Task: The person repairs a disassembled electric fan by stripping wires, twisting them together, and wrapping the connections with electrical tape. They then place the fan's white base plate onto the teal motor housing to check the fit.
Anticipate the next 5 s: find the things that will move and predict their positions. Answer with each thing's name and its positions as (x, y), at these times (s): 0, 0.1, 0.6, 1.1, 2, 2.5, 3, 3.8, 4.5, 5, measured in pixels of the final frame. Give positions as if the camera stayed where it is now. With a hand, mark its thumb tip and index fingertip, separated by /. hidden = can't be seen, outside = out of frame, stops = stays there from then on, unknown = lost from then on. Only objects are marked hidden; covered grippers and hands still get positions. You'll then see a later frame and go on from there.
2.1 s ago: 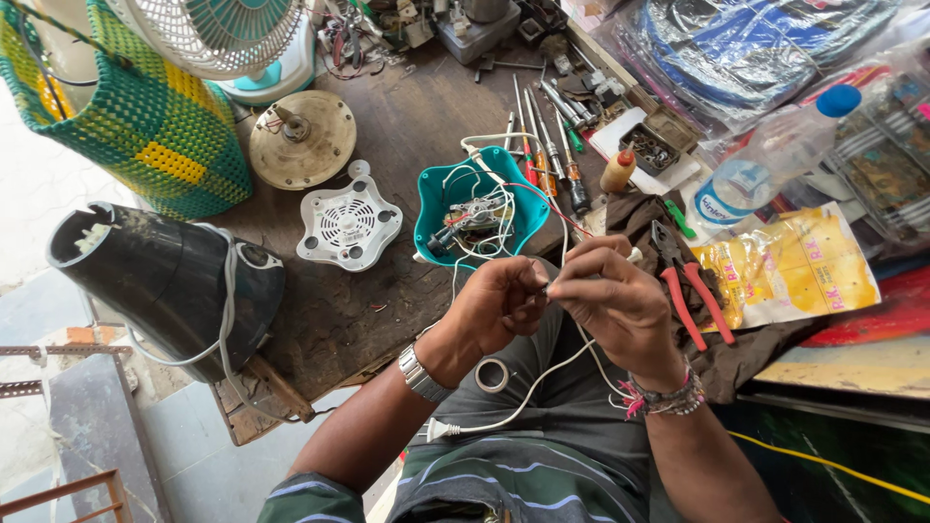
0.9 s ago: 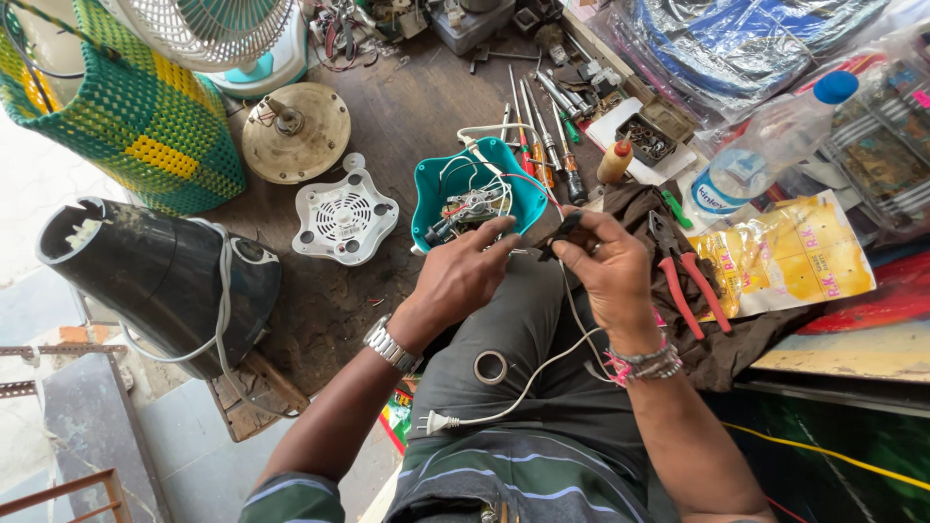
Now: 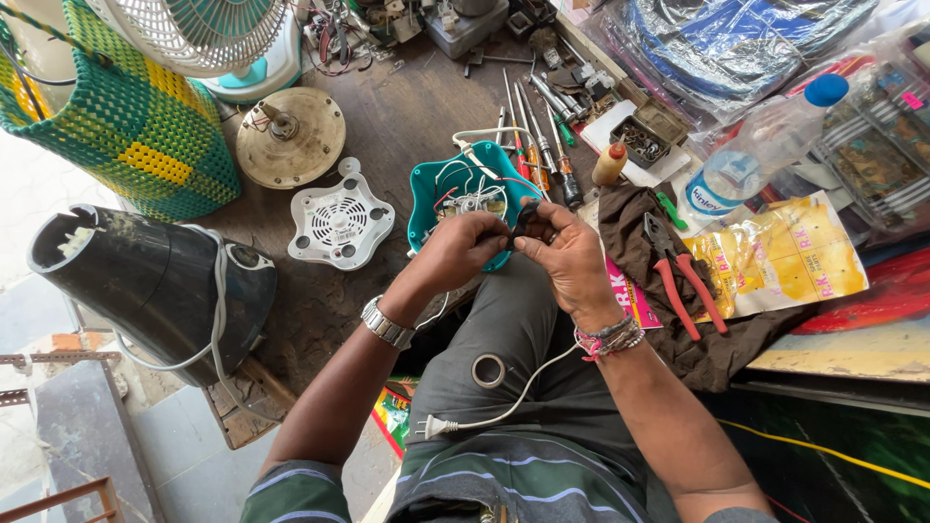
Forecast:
strip of black tape: (526, 219) (525, 219) (524, 221) (526, 218) (502, 232) (509, 229) stops
right hand: (520, 242)/(524, 204) (518, 242)/(523, 204) (520, 237)/(532, 201) (525, 251)/(527, 221) (512, 239)/(507, 228) (526, 223)/(539, 204) (516, 247)/(516, 233) (523, 227)/(523, 220) (525, 228)/(531, 211) (519, 238)/(517, 233)

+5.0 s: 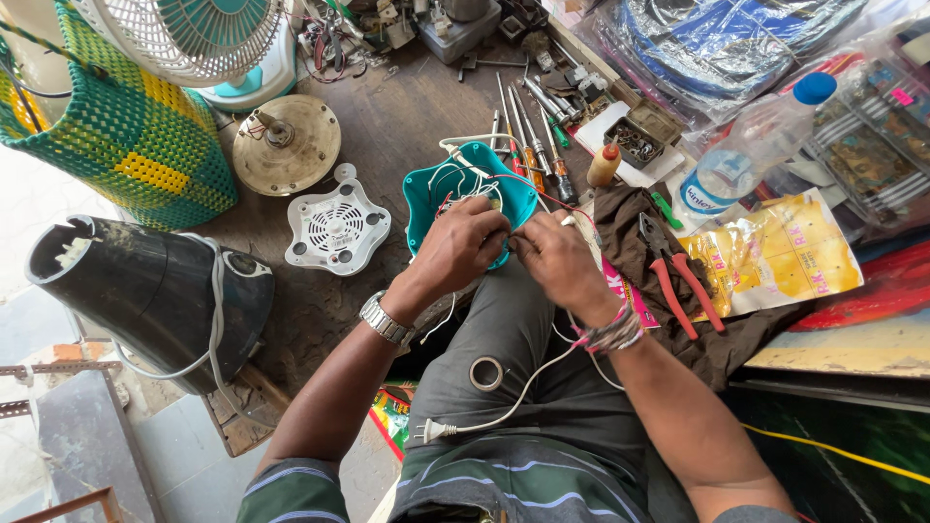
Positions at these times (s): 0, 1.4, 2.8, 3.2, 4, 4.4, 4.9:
strip of black tape: (510, 235) (509, 235) (503, 232) (504, 232) (505, 231) (511, 236) (520, 253)
left hand: (503, 240)/(502, 231) (497, 234)/(499, 227) (492, 233)/(494, 226) (495, 235)/(497, 228) (495, 235)/(497, 227) (497, 237)/(500, 230) (497, 327)/(512, 301)
right hand: (516, 242)/(514, 236) (516, 238)/(519, 248) (509, 246)/(507, 230) (510, 241)/(511, 230) (511, 242)/(510, 228) (516, 244)/(517, 225) (528, 247)/(531, 249)

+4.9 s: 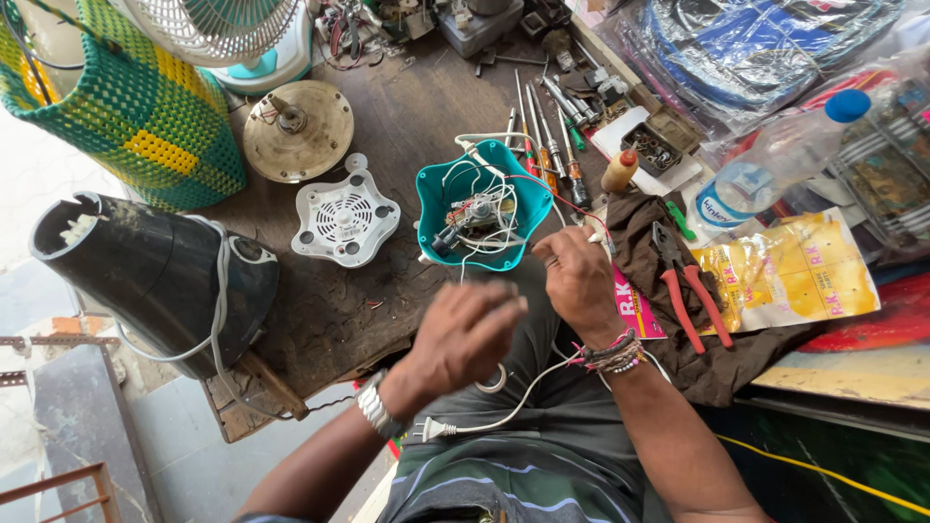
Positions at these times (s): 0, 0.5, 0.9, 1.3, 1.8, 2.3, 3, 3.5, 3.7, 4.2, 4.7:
roll of black electrical tape: (493, 379) (493, 374) (498, 354) (519, 345) (495, 317) (477, 328) (485, 350) (491, 368) (494, 376) hidden hidden
white power cord with plug: (567, 360) (575, 355) (602, 343) stops
left hand: (505, 328)/(522, 303) (483, 412)/(489, 374) (495, 386)/(494, 367) (515, 377)/(513, 353) (507, 345)/(486, 331) (496, 344)/(483, 321) (493, 345)/(485, 342) (513, 408)/(510, 395) (511, 387)/(508, 377) (511, 336)/(499, 303) (513, 416)/(503, 404)
right hand: (541, 249)/(544, 251) (560, 258)/(572, 238) (546, 346)/(541, 318) (543, 353)/(540, 337) (533, 365)/(537, 360) (557, 335)/(552, 331) (525, 359)/(533, 305) (519, 412)/(518, 395) (519, 401)/(524, 380) (525, 336)/(535, 330) (527, 425)/(536, 407)

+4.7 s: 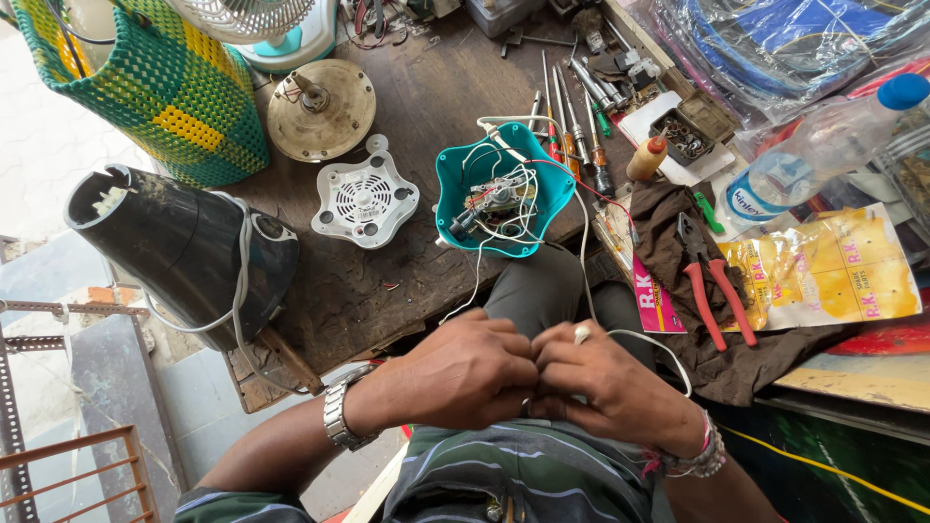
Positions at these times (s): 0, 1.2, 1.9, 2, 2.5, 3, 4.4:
white power cord with plug: (618, 331) (618, 331) (583, 344) (584, 345) (570, 347) stops
strip of black tape: hidden (548, 288) (574, 221) (575, 211) (553, 179) (542, 187) (546, 190)
left hand: (523, 405)/(514, 392) (442, 266)/(433, 240) (526, 212)/(531, 199) (528, 207)/(526, 188) (528, 208)/(528, 203) stops
right hand: (537, 414)/(547, 397) (544, 329)/(545, 289) (573, 244)/(574, 218) (571, 230)/(574, 206) (550, 201)/(554, 174) (534, 206)/(544, 169) (538, 210)/(553, 173)

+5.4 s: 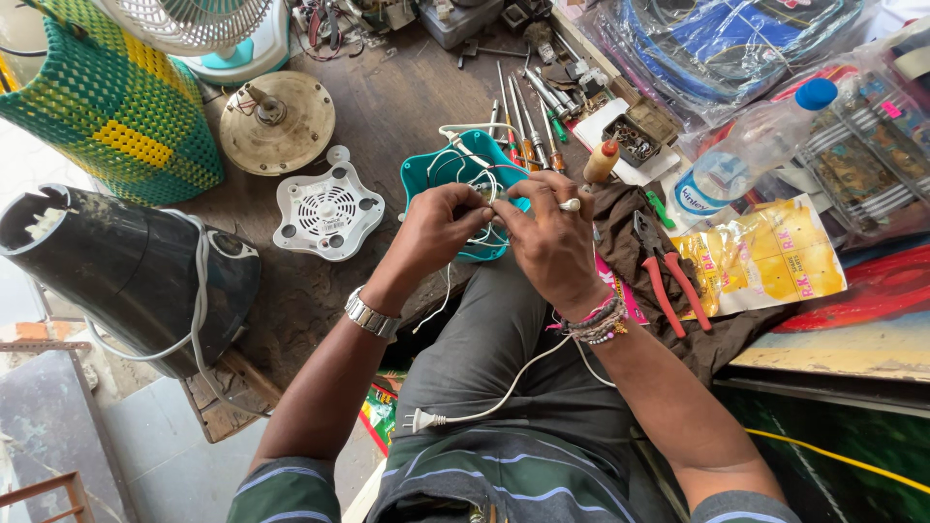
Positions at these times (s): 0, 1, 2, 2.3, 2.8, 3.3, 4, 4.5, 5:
right hand: (499, 220)/(496, 203) (505, 217)/(507, 207) (501, 223)/(497, 209) (498, 212)/(499, 195) (510, 195)/(518, 181) (501, 215)/(501, 214) (503, 195)/(510, 180) (502, 203)/(504, 225) (501, 213)/(495, 194)

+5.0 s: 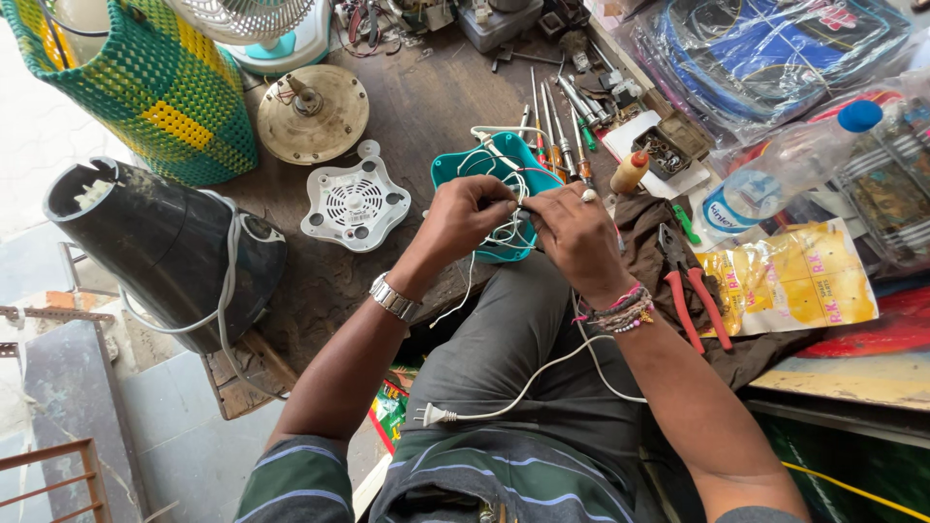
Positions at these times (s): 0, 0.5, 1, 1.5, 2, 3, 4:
left hand: (512, 207)/(510, 201) (514, 213)/(511, 204) (514, 211)/(509, 203) (509, 209)/(505, 205) (509, 212)/(505, 208) (505, 206)/(502, 201) (414, 255)/(395, 229)
right hand: (532, 216)/(528, 197) (529, 213)/(535, 203) (524, 212)/(523, 205) (522, 217)/(520, 199) (539, 203)/(542, 188) (537, 197)/(532, 214) (589, 237)/(591, 219)

